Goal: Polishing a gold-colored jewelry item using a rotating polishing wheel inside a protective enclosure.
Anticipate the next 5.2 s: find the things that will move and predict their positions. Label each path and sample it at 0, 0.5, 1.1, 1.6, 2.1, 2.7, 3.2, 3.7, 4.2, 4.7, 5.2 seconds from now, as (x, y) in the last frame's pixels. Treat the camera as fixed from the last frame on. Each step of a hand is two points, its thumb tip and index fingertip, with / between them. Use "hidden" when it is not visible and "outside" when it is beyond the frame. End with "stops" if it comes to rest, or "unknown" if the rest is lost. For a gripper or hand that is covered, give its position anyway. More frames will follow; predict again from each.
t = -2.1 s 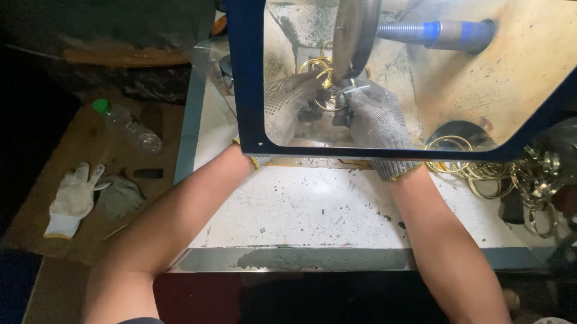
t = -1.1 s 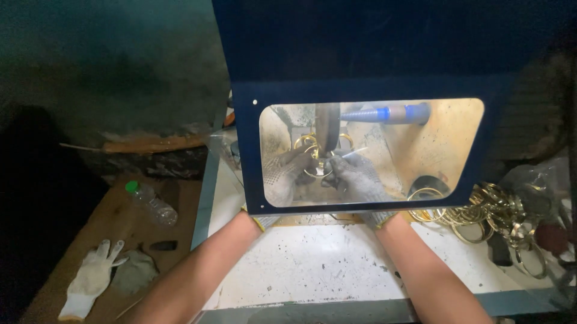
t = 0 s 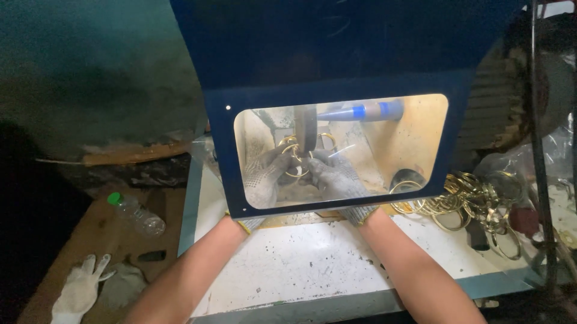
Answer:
gold bangle: (297, 163) (297, 166) (288, 159) (300, 159) (298, 172) (282, 157) (284, 155) (284, 158) (286, 157) (285, 159) (295, 166)
small green polishing compound block: hidden hidden hidden hidden (375, 215) hidden hidden (318, 186) (317, 199) (315, 212) (314, 225)
left hand: (297, 148)/(296, 142) (296, 148)/(290, 142) (292, 152)/(282, 135) (310, 168)/(298, 147) (301, 173)/(300, 154) (277, 157)/(299, 152) (277, 150)/(302, 149) (274, 146)/(301, 150) (275, 142)/(300, 149) (277, 140)/(299, 151) (285, 162)/(289, 160)
right hand: (300, 156)/(295, 149) (306, 164)/(304, 155) (282, 164)/(281, 155) (292, 176)/(290, 164) (295, 174)/(296, 171) (332, 149)/(335, 141) (378, 216)/(373, 205) (312, 181)/(321, 161) (301, 149)/(321, 129) (311, 150)/(337, 130) (306, 213)/(306, 200)

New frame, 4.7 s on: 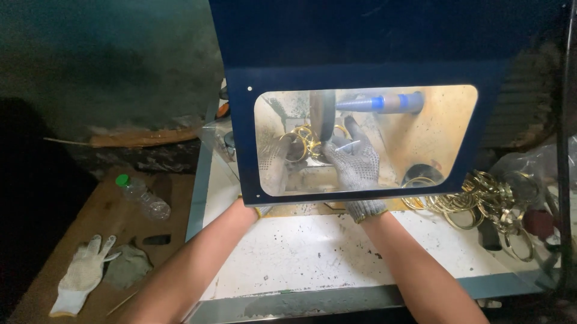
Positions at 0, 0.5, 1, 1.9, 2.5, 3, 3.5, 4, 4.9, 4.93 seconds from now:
gold bangle: (292, 148) (303, 156) (322, 157) (310, 149) (308, 149) (309, 152) (316, 162) (318, 158) (308, 150) (308, 150)
small green polishing compound block: (323, 202) (321, 215) stops
left hand: (285, 129)/(307, 141) (293, 150)/(297, 149) (317, 148)/(313, 143) (311, 146)/(302, 142) (313, 139)/(303, 137) (325, 138)/(308, 140) (323, 141)/(309, 139) (321, 140)/(310, 136) (305, 141)/(302, 133) (306, 141)/(302, 134)
right hand: (322, 138)/(349, 120) (314, 203)/(313, 189) (322, 144)/(325, 143) (310, 142)/(310, 136) (309, 138)/(305, 139) (307, 143)/(302, 141) (318, 157)/(311, 151) (320, 151)/(315, 153) (311, 143)/(308, 133) (308, 145)/(305, 136)

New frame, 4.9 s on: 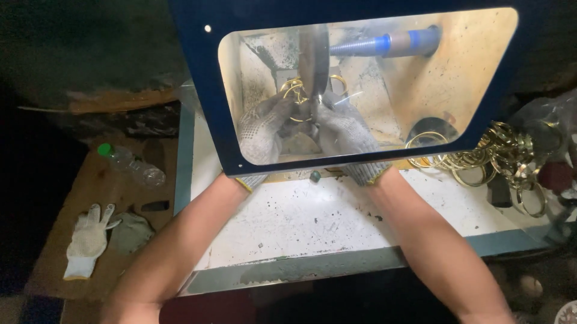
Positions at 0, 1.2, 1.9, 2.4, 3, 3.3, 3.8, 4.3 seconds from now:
gold bangle: (300, 103) (314, 113) (314, 108) (316, 110) (315, 110) (308, 108) (296, 94) (294, 93)
left hand: (298, 92)/(294, 84) (287, 105)/(293, 102) (303, 105)/(303, 109) (302, 112)/(308, 102) (301, 104)/(306, 92) (295, 101)/(299, 87) (270, 103)/(282, 83) (279, 103)/(287, 83)
right hand: (300, 97)/(297, 87) (299, 122)/(306, 109) (297, 119)/(299, 118) (285, 118)/(305, 110) (289, 122)/(305, 114) (287, 123)/(298, 106) (306, 181)/(323, 172) (304, 173)/(297, 167)

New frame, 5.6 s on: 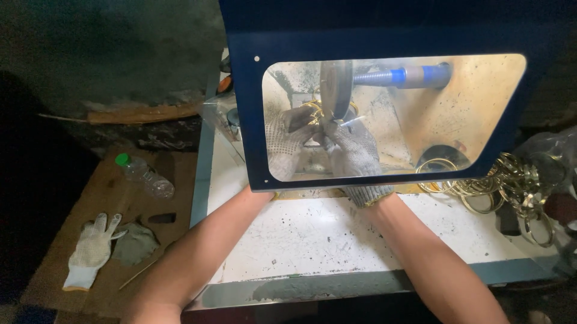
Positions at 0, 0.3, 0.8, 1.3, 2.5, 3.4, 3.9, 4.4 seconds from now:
gold bangle: (315, 113) (316, 113) (313, 113) (312, 115) (322, 130) (326, 129) (327, 130) (326, 135)
left hand: (316, 125)/(314, 107) (318, 126)/(314, 107) (320, 119)/(314, 100) (323, 121)/(315, 100) (303, 133)/(305, 124) (323, 127)/(315, 118) (330, 133)/(320, 120) (312, 128)/(312, 117)
right hand: (319, 114)/(328, 108) (317, 105)/(334, 95) (318, 183)/(309, 164) (339, 136)/(344, 129) (329, 124)/(332, 133) (334, 128)/(336, 133) (335, 128)/(338, 129) (328, 126)/(335, 129)

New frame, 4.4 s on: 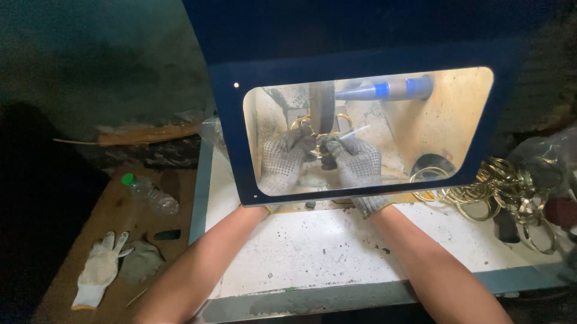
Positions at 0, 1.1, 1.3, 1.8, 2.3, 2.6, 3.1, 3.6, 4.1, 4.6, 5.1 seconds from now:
gold bangle: (320, 146) (319, 138) (319, 145) (317, 145) (311, 142) (309, 141) (309, 136) (318, 141) (316, 143) (308, 142) (317, 139)
left hand: (306, 140)/(306, 130) (309, 137)/(308, 125) (313, 137)/(312, 130) (306, 143)/(302, 136) (284, 160)/(281, 150) (297, 153)/(295, 140) (305, 151)/(304, 131) (307, 136)/(306, 124) (302, 141)/(305, 131) (292, 156)/(307, 150) (291, 149)/(304, 141)

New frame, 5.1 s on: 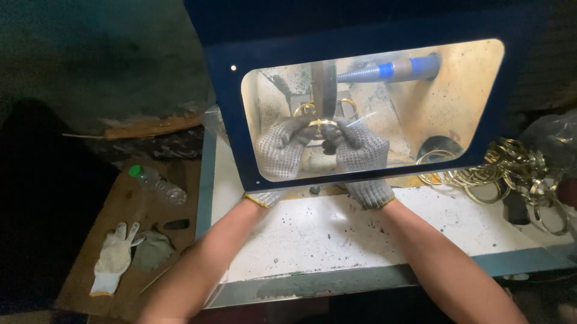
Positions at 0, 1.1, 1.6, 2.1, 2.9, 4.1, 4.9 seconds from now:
gold bangle: (320, 126) (318, 131) (310, 129) (307, 130) (325, 131) (316, 124) (325, 129)
left hand: (294, 137)/(307, 129) (292, 135)/(299, 135) (301, 128)/(299, 115) (289, 118)/(302, 112) (313, 121)/(314, 115) (275, 124)/(303, 113) (321, 124)/(321, 113)
right hand: (330, 128)/(336, 132) (317, 125)/(326, 123) (331, 126)/(327, 141) (319, 122)/(319, 131) (320, 125)/(329, 130) (314, 127)/(321, 119) (322, 125)/(331, 131)

